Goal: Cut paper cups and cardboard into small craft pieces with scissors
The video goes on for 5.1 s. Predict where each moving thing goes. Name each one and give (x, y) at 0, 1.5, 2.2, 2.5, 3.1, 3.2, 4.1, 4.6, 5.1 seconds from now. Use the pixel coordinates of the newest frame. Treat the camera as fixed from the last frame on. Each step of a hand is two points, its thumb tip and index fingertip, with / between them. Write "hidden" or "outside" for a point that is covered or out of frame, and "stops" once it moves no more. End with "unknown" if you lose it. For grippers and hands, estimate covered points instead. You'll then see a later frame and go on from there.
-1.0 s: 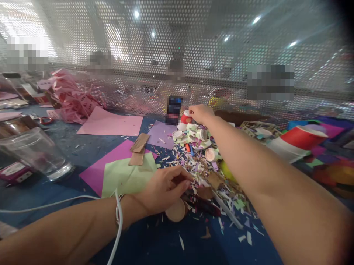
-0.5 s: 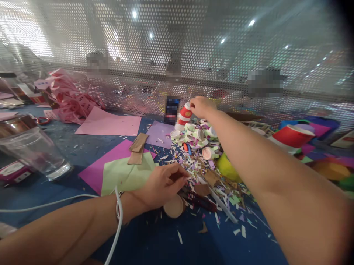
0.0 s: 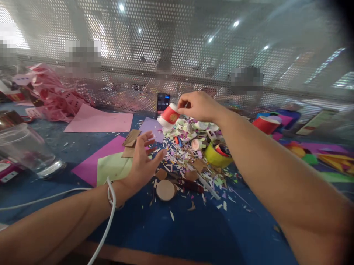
red and white paper cup: (169, 116) (158, 143) (180, 161) (178, 158) (179, 152) (175, 147) stops
small dark red scissors: (187, 184) (194, 175) (201, 156) (203, 154) (201, 153) (200, 153) (186, 165) stops
left hand: (166, 150)/(154, 134) (165, 152)/(157, 139) (179, 173)/(177, 153) (177, 170)/(176, 150) (177, 157)/(174, 150) (174, 154)/(170, 144) (177, 161)/(169, 142) stops
right hand: (180, 111)/(180, 111) (193, 178)/(197, 180) (194, 158)/(194, 159) (195, 159)/(196, 161) (195, 157)/(196, 159) (196, 156)/(196, 159) (186, 165)/(186, 173) (187, 163)/(187, 173) (187, 162)/(186, 174)

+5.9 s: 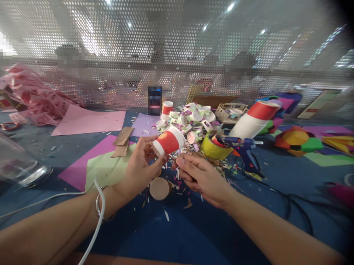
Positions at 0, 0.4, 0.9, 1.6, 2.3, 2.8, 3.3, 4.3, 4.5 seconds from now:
red and white paper cup: (168, 142) (169, 142) (168, 140) (168, 140) (168, 141) (167, 140) (169, 145) (177, 147) (177, 147)
left hand: (169, 155)/(159, 140) (169, 155)/(160, 140) (167, 152)/(161, 135) (168, 153)/(161, 137) (168, 155)/(160, 136) (168, 154)/(155, 143) (166, 156)/(159, 142) (172, 160)/(165, 145) (172, 161)/(164, 146)

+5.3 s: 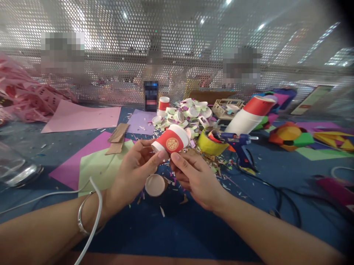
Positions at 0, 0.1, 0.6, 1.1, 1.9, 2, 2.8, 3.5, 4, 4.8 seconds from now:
left hand: (165, 151)/(160, 145) (165, 152)/(160, 145) (166, 156)/(160, 144) (169, 157)/(158, 139) (168, 164)/(162, 146) (168, 162)/(161, 144) (163, 155)/(158, 141) (166, 158)/(160, 145) (165, 155)/(161, 148) (162, 153)/(157, 147)
right hand: (172, 153)/(174, 171) (172, 153)/(175, 171) (173, 156)/(177, 175) (175, 154)/(178, 174) (175, 156)/(178, 175) stops

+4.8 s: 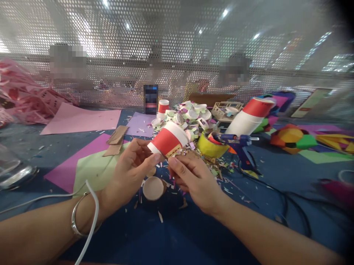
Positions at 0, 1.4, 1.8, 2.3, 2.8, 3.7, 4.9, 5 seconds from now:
left hand: (160, 153)/(155, 148) (164, 157)/(158, 151) (164, 159)/(154, 149) (162, 158)/(154, 148) (165, 162)/(157, 149) (160, 155)/(152, 149) (164, 161)/(153, 144) (165, 163)/(154, 146)

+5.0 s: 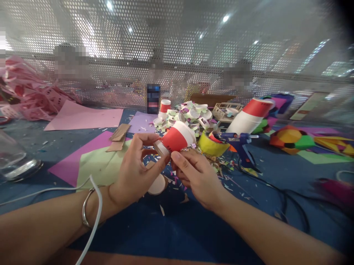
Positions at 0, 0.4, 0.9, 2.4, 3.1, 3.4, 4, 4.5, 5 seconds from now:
left hand: (168, 157)/(158, 140) (165, 146)/(163, 139) (166, 148)/(158, 147) (165, 151)/(156, 148) (166, 151)/(156, 147) (167, 152)/(156, 149) (168, 153)/(155, 152) (163, 147)/(160, 147) (164, 148)/(159, 151)

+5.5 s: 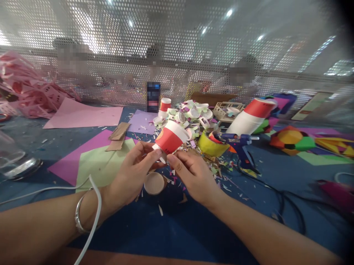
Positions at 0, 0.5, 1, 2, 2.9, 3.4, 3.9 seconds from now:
left hand: (162, 148)/(157, 151) (162, 148)/(158, 150) (165, 151)/(158, 150) (164, 149)/(157, 147) (167, 149)/(166, 143) (163, 148)/(159, 136) (158, 143)/(158, 136)
right hand: (169, 156)/(175, 172) (168, 156)/(178, 172) (169, 156)/(177, 172) (169, 155)/(176, 170) (169, 154)/(177, 169) (167, 154)/(177, 171) (178, 150)/(184, 154)

